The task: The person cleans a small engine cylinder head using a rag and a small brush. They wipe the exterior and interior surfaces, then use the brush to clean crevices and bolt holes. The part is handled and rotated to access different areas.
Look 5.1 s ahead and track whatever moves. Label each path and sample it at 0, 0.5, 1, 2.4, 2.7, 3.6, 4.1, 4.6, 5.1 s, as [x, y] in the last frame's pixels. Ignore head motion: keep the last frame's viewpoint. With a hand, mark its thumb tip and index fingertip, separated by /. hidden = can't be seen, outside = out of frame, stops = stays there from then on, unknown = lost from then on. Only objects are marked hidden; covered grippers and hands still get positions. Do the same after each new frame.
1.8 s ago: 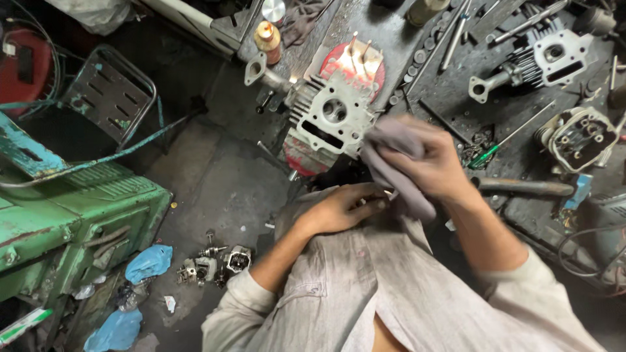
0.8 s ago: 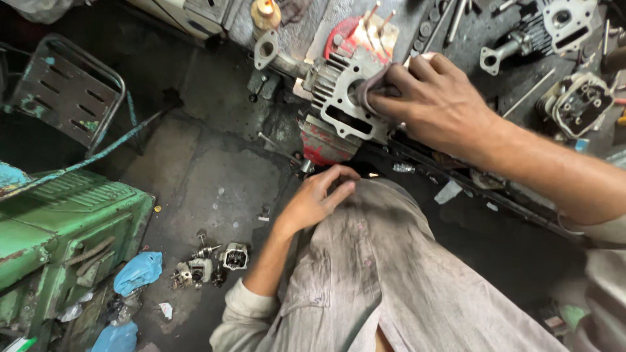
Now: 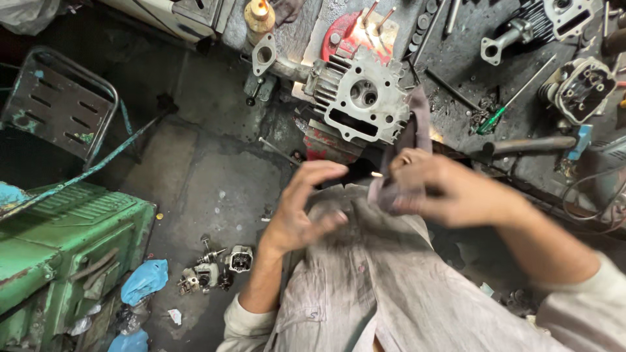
mauve rag: [403, 161] [413, 188] [377, 100] [392, 118] [370, 201] [367, 90] [401, 84] [403, 114] [404, 140]
left hand: [350, 211]/[343, 179] [375, 181]/[376, 180] [395, 213]/[396, 204] [336, 206]/[338, 198] [370, 215]/[354, 186] [440, 203]/[428, 188] [408, 210]/[399, 196] [388, 187]/[392, 183] [392, 122]/[405, 122]
right hand: [400, 197]/[388, 192] [462, 228]/[452, 209] [386, 126]/[381, 103] [365, 127]/[366, 117] [392, 216]/[373, 205] [396, 94]/[387, 102] [394, 81]/[372, 75] [354, 117]/[354, 110] [438, 172]/[437, 142]

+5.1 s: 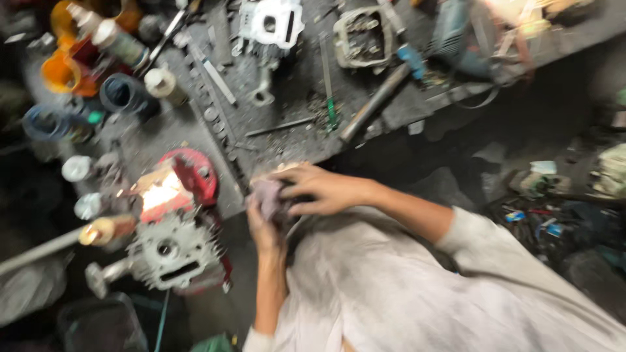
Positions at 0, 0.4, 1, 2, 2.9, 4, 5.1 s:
mauve rag: [271, 198] [263, 120] stops
left hand: [250, 197]/[264, 183] [300, 161]/[300, 151] [279, 226]/[273, 218] [210, 275]/[194, 273] [179, 249]/[158, 252] [354, 315]/[343, 321] [356, 312]/[347, 310]
right hand: [295, 216]/[276, 195] [330, 161]/[319, 156] [170, 175]/[150, 164] [134, 94]/[121, 93] unknown

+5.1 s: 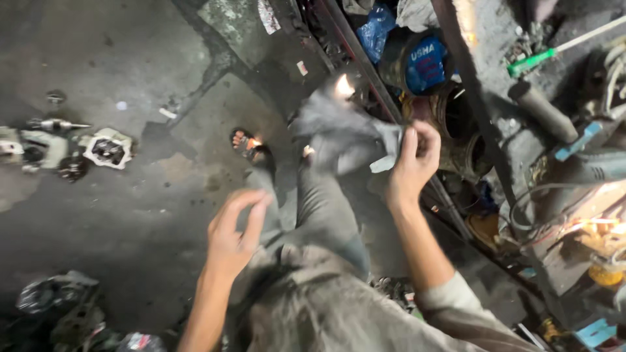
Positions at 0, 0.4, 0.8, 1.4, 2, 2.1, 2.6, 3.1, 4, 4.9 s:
dark gray cloth: [344, 132] [431, 207] [444, 152] [509, 88] outside outside outside outside [480, 64] outside
left hand: [264, 205]/[260, 190] [378, 231]/[371, 213] [409, 183]/[400, 170] [489, 42]/[456, 26] [530, 72]/[505, 67] [560, 27]/[528, 49] outside/[532, 39] [526, 9]/[515, 46] [454, 77]/[443, 55] [512, 13]/[454, 70]
right hand: [408, 127]/[411, 122] [483, 175]/[494, 154] [507, 149]/[533, 102] outside/[622, 80] outside unknown

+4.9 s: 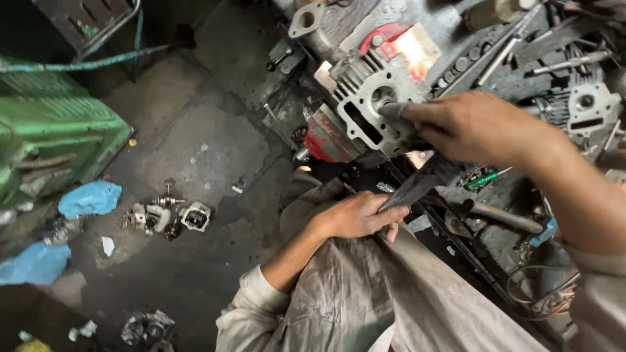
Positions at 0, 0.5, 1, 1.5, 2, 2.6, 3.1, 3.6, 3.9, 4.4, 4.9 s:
dark gray cloth: [423, 178] [404, 171] [403, 166] [405, 181] [403, 181] [375, 236] [409, 188] [401, 184] [362, 180] hidden hidden
metal vise handle: [281, 128] [281, 128] [281, 128] [281, 128] [281, 128] [281, 128] [281, 128] [281, 128] [281, 128] [281, 128] [291, 138]
left hand: [406, 212]/[393, 225] [399, 197]/[394, 211] [388, 189]/[392, 199] [385, 203]/[397, 196] [358, 218]/[354, 198] [335, 218]/[332, 205] [396, 208]/[389, 208] [391, 186]/[386, 177] [367, 168]/[374, 154] [328, 116]/[339, 119] [305, 135]/[286, 121]
right hand: [409, 132]/[387, 108] [414, 140]/[420, 121] [421, 133]/[401, 107] [427, 126]/[422, 110] [410, 170]/[400, 172] [444, 249]/[437, 235] [409, 133]/[399, 105] [417, 141]/[418, 136] [388, 220]/[371, 202] [426, 228]/[428, 208] [416, 221]/[411, 193]

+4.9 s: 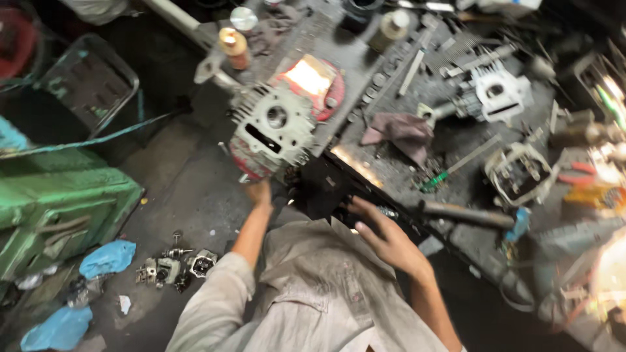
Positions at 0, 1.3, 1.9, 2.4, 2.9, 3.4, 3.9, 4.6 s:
silver cylinder head with intake pipe: [272, 123] [390, 264] [421, 270] [391, 229] [366, 226] [375, 261] [375, 250] [368, 244]
left hand: [267, 167]/[249, 158] [328, 256]/[297, 201] [346, 226]/[321, 176] [308, 186]/[286, 147] [259, 218]/[252, 168] [272, 342]/[264, 276] [263, 345]/[277, 312] [299, 317]/[294, 263]
right hand: [358, 227]/[355, 202] [411, 252]/[352, 227] [446, 269]/[375, 242] [422, 237]/[356, 218] [396, 234]/[332, 220] [407, 257]/[337, 222] [408, 250]/[370, 241] [396, 246]/[331, 233]

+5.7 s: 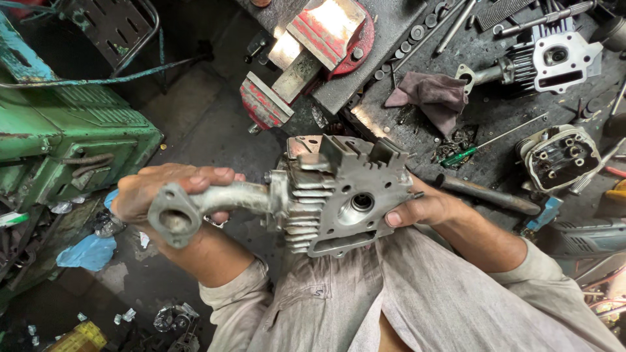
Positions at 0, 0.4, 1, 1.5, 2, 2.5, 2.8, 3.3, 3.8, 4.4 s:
silver cylinder head with intake pipe: [344, 200] [381, 164] [449, 39] outside outside stops
black-finned cylinder head with intake pipe: [552, 60] [552, 60] [552, 60] [552, 60] [552, 60] [552, 60] [547, 50] [456, 166] [357, 165] [328, 76]
left hand: [220, 199]/[197, 170] [274, 166]/[263, 133] [292, 148]/[301, 132] [325, 165]/[333, 149] [400, 129]/[406, 108] [459, 93]/[458, 38] [477, 83]/[487, 38] [389, 158]/[404, 131] [269, 157]/[257, 124] [266, 154]/[261, 147]
right hand: [395, 220]/[356, 182] [424, 186]/[388, 160] [461, 74]/[423, 65] outside/[398, 3] [453, 109]/[444, 100] [460, 206]/[448, 196] [481, 217]/[468, 204] [502, 187]/[457, 167] [405, 161]/[374, 137] [364, 102]/[344, 86]

